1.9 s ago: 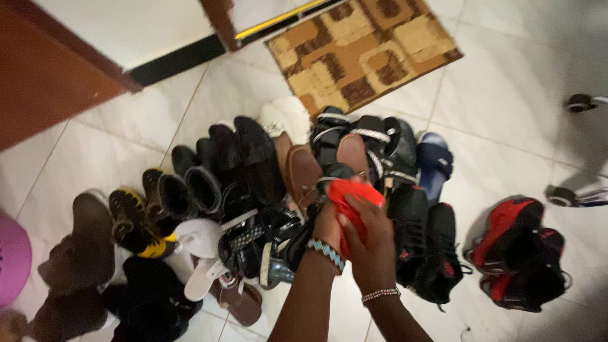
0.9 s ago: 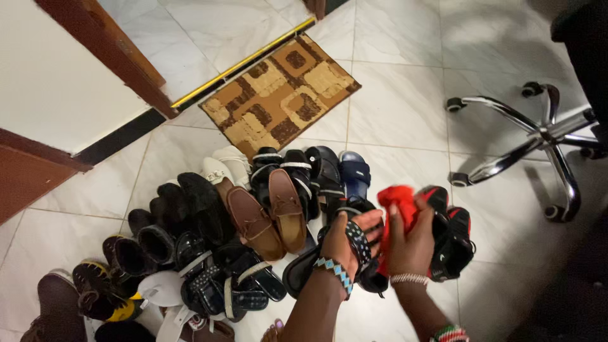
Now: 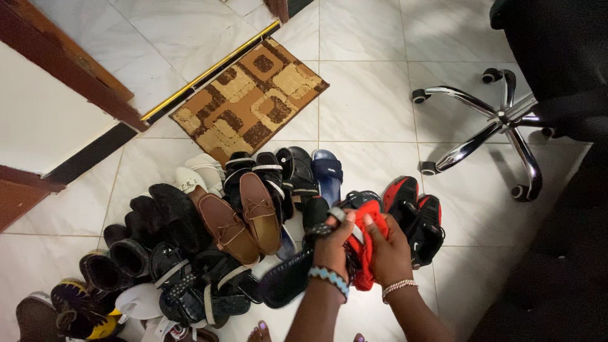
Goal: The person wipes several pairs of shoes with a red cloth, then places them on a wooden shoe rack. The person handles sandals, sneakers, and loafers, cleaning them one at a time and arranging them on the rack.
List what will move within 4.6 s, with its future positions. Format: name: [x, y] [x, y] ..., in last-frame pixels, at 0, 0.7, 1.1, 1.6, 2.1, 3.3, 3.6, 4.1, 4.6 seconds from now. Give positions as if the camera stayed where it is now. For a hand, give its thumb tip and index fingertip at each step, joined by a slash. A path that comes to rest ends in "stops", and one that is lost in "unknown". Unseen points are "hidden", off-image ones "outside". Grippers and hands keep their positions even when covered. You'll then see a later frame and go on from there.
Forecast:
red cloth: [366, 237] [368, 192] [363, 201] [369, 232] [407, 214] [379, 178] [368, 216] [352, 221] [365, 242]
black sandal with studded and silver straps: [321, 249] [319, 243] [330, 233] [346, 210] [372, 222] [378, 240] [352, 199] [341, 193] [327, 190]
left hand: [351, 212]/[352, 212] [348, 192]/[374, 195] [349, 187]/[390, 196] [330, 184]/[353, 182] [352, 204]/[376, 209] [351, 196]/[357, 191] [326, 179]/[351, 201] [309, 173]/[341, 182] [312, 186]/[334, 171]
right hand: [368, 217]/[364, 217] [366, 196]/[373, 184] [362, 205]/[365, 198] [366, 245]/[372, 214] [412, 207]/[423, 187] [366, 201]/[365, 199] [349, 241]/[350, 220] [328, 243]/[334, 227] [372, 232]/[368, 226]

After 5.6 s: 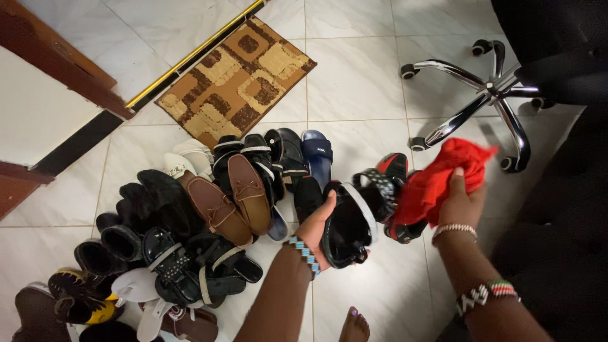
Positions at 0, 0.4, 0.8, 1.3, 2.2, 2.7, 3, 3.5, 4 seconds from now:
red cloth: [439, 179] [338, 207] [350, 200] [351, 198] [359, 189] [411, 162] [389, 193] [407, 162] [416, 167]
black sandal with studded and silver straps: [359, 211] [344, 178] [358, 185] [354, 194] [353, 206] [384, 195] [379, 210] [396, 205] [397, 230]
left hand: [331, 190]/[359, 201] [318, 172]/[332, 191] [340, 177]/[354, 180] [329, 171]/[351, 177] [354, 212]/[350, 193] [358, 229]/[371, 184] [359, 230]/[372, 194] [367, 247]/[383, 193] [375, 229]/[383, 202]
right hand: [453, 169]/[453, 164] [335, 225]/[341, 209] [351, 206]/[350, 203] [341, 184]/[346, 178] [350, 164]/[359, 165] [414, 141]/[414, 139] [381, 173]/[381, 166] [429, 146]/[422, 150] [407, 155]/[432, 146]

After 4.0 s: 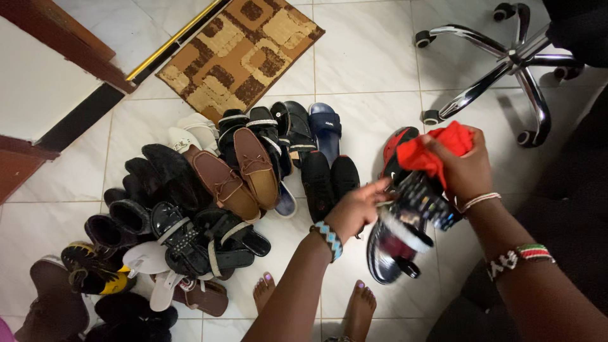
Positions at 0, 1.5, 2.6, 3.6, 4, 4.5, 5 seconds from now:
red cloth: [432, 150] [367, 154] [318, 188] [364, 176] [357, 199] [344, 181] [331, 215]
black sandal with studded and silver straps: [409, 217] [382, 208] [352, 159] [356, 176] [338, 177] [363, 167] [341, 187]
left hand: [385, 214]/[394, 186] [381, 198]/[372, 202] [330, 179]/[341, 163] [343, 163]/[366, 177] [340, 182]/[337, 174] [348, 214]/[342, 198] [325, 226]/[320, 227]
right hand: [424, 137]/[451, 128] [368, 159]/[371, 135] [327, 194]/[320, 175] [364, 161]/[368, 168] [362, 188]/[372, 174] [348, 173]/[353, 165] [322, 218]/[327, 209]

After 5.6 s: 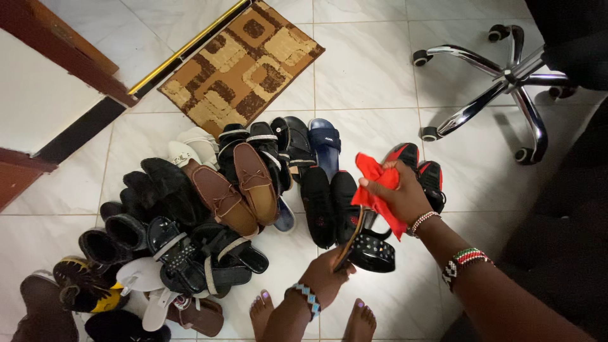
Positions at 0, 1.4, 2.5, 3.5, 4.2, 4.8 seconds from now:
red cloth: [375, 190] [401, 170] [305, 229] [352, 169] [327, 261] [327, 271]
black sandal with studded and silver straps: [366, 237] [348, 209] [310, 181] [346, 204] [330, 200] [330, 201]
left hand: [348, 269]/[355, 252] [340, 211]/[329, 229] [302, 178]/[324, 177] [342, 197]/[353, 195] [295, 179]/[335, 195] [307, 187]/[323, 195]
right hand: [362, 184]/[382, 171] [400, 164]/[389, 161] [309, 239]/[321, 216] [342, 195]/[344, 187] [323, 252]/[318, 237] [320, 258]/[315, 240]

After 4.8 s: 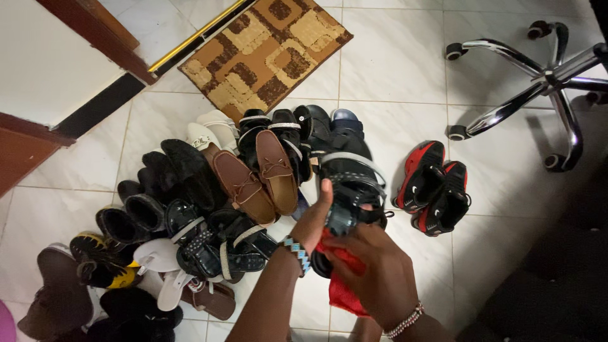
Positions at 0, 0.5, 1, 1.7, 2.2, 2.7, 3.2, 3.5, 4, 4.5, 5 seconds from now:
red cloth: [344, 271] [372, 243] [349, 285] [352, 252] [403, 206] [404, 208] [373, 223] [379, 213] [367, 223] [383, 204] [417, 188]
black sandal with studded and silver straps: [348, 199] [342, 210] [332, 201] [326, 208] [365, 223] [376, 247] [372, 260] [382, 271] [375, 270] [373, 250] [369, 240]
left hand: [326, 183]/[340, 193] [328, 194]/[337, 222] [313, 190]/[343, 217] [312, 201]/[344, 218] [353, 219]/[357, 237] [352, 210]/[361, 205] [361, 237]/[360, 218] [371, 246]/[374, 231] [369, 243]/[373, 230] [368, 219]/[372, 205] [356, 209]/[358, 217]
right hand: [337, 257]/[333, 239] [366, 219]/[368, 208] [332, 259]/[330, 250] [341, 225]/[344, 222] [407, 166]/[397, 175] [387, 210]/[378, 198] [362, 242]/[357, 219] [370, 219]/[371, 201] [360, 230]/[363, 219] [369, 216]/[379, 197] [408, 165]/[417, 177]

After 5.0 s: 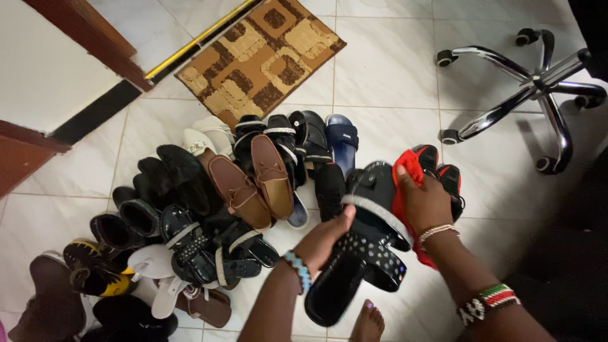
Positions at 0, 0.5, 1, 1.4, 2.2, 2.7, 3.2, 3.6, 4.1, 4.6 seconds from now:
red cloth: [407, 190] [395, 203] [400, 194] [339, 225] [361, 233] [346, 275] [360, 218] [382, 185] [400, 182] [371, 200]
black sandal with studded and silver straps: [361, 242] [355, 241] [340, 223] [341, 210] [338, 223] [329, 222] [349, 240] [357, 248] [379, 273] [371, 274]
left hand: [348, 211]/[351, 220] [341, 208]/[344, 212] [311, 192]/[355, 202] [316, 183]/[350, 193] [331, 211]/[338, 207] [314, 222]/[325, 220] [328, 208]/[335, 212] [335, 216]/[343, 215] [376, 203]/[379, 234] [354, 205]/[355, 223]
right hand: [398, 167]/[407, 179] [379, 204]/[393, 188] [409, 171]/[411, 162] [342, 211]/[342, 203] [344, 224]/[343, 205] [326, 263]/[319, 247] [346, 193]/[363, 187] [366, 163]/[376, 147] [400, 156]/[397, 165] [368, 180]/[380, 162]

